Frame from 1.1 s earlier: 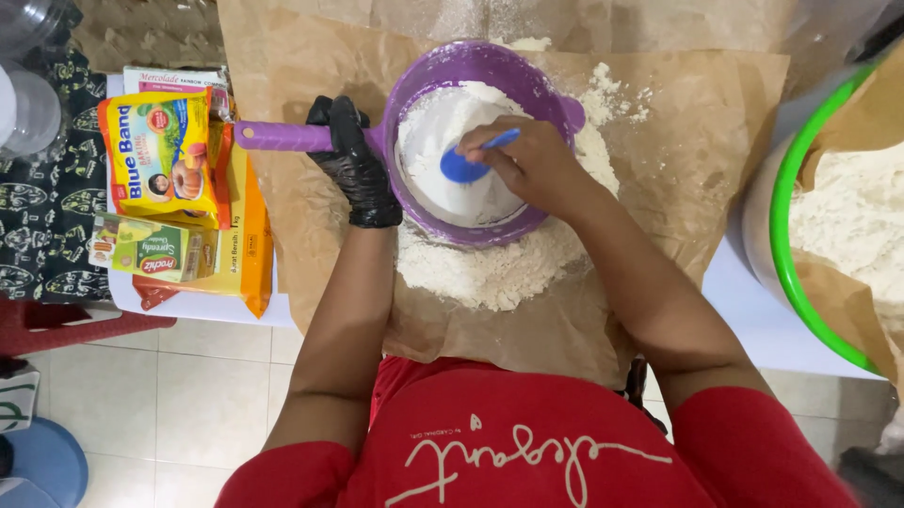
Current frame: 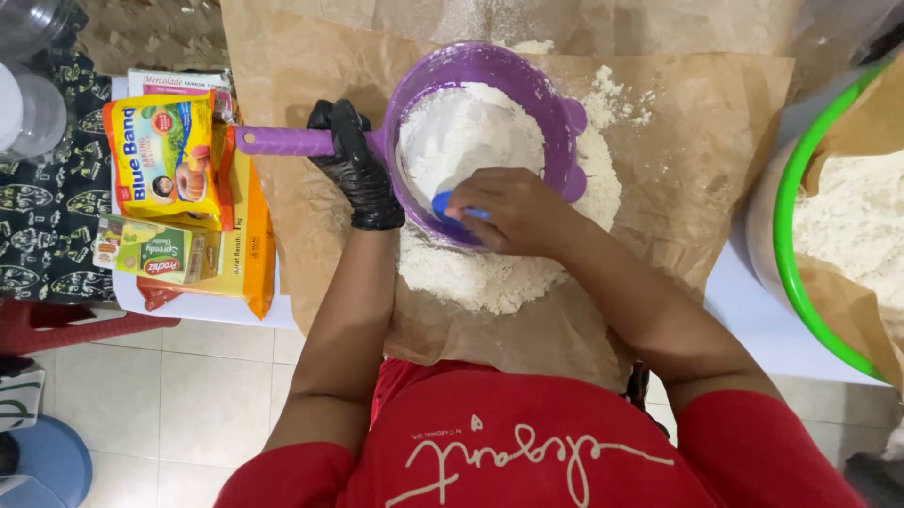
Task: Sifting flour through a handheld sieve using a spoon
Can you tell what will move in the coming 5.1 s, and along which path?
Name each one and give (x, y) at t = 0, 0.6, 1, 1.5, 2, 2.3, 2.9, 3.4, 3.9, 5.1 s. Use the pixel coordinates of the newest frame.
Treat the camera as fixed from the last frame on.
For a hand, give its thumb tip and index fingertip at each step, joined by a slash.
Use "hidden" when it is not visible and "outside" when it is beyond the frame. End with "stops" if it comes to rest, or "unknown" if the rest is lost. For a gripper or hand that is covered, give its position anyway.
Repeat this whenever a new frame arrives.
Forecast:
blue plastic spoon: (458, 210) (526, 109) (487, 137) (477, 121) (495, 119) (474, 164) (465, 181) (469, 177) (460, 158) (467, 169)
left hand: (351, 115)/(347, 107) (349, 102)/(348, 128) (346, 101)/(357, 108) (351, 97)/(359, 115) (349, 101)/(358, 114) (349, 101)/(352, 117) (351, 99)/(356, 119) (353, 112)/(347, 97) (347, 105)/(346, 110) (347, 98)/(354, 116)
right hand: (452, 213)/(456, 218) (519, 108)/(512, 105) (482, 139)/(476, 135) (480, 124)/(459, 113) (493, 122)/(480, 117) (470, 162)/(457, 165) (461, 188)/(452, 187) (457, 171)/(459, 183) (454, 152)/(452, 163) (453, 165)/(453, 174)

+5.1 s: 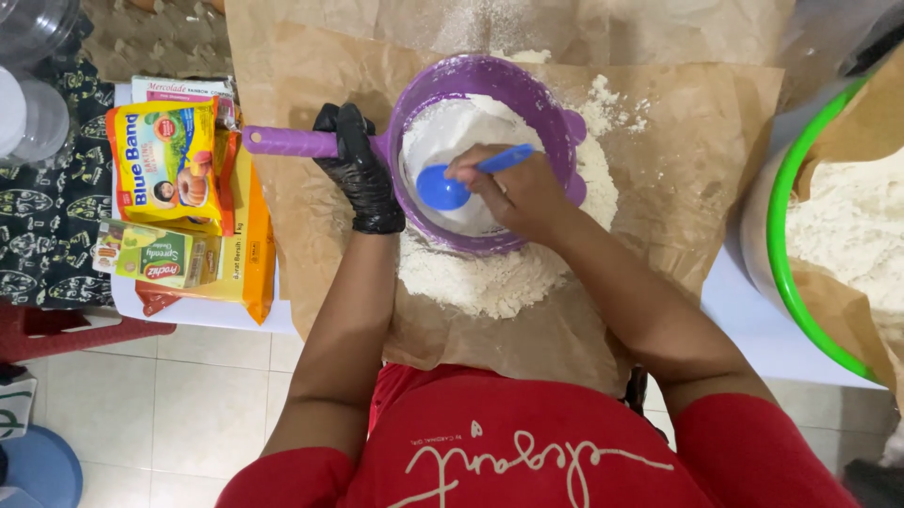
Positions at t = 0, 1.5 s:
blue plastic spoon: (469, 174) (496, 134)
left hand: (350, 105)/(357, 122) (353, 107)/(358, 141)
right hand: (455, 170)/(455, 179) (493, 129)/(480, 129)

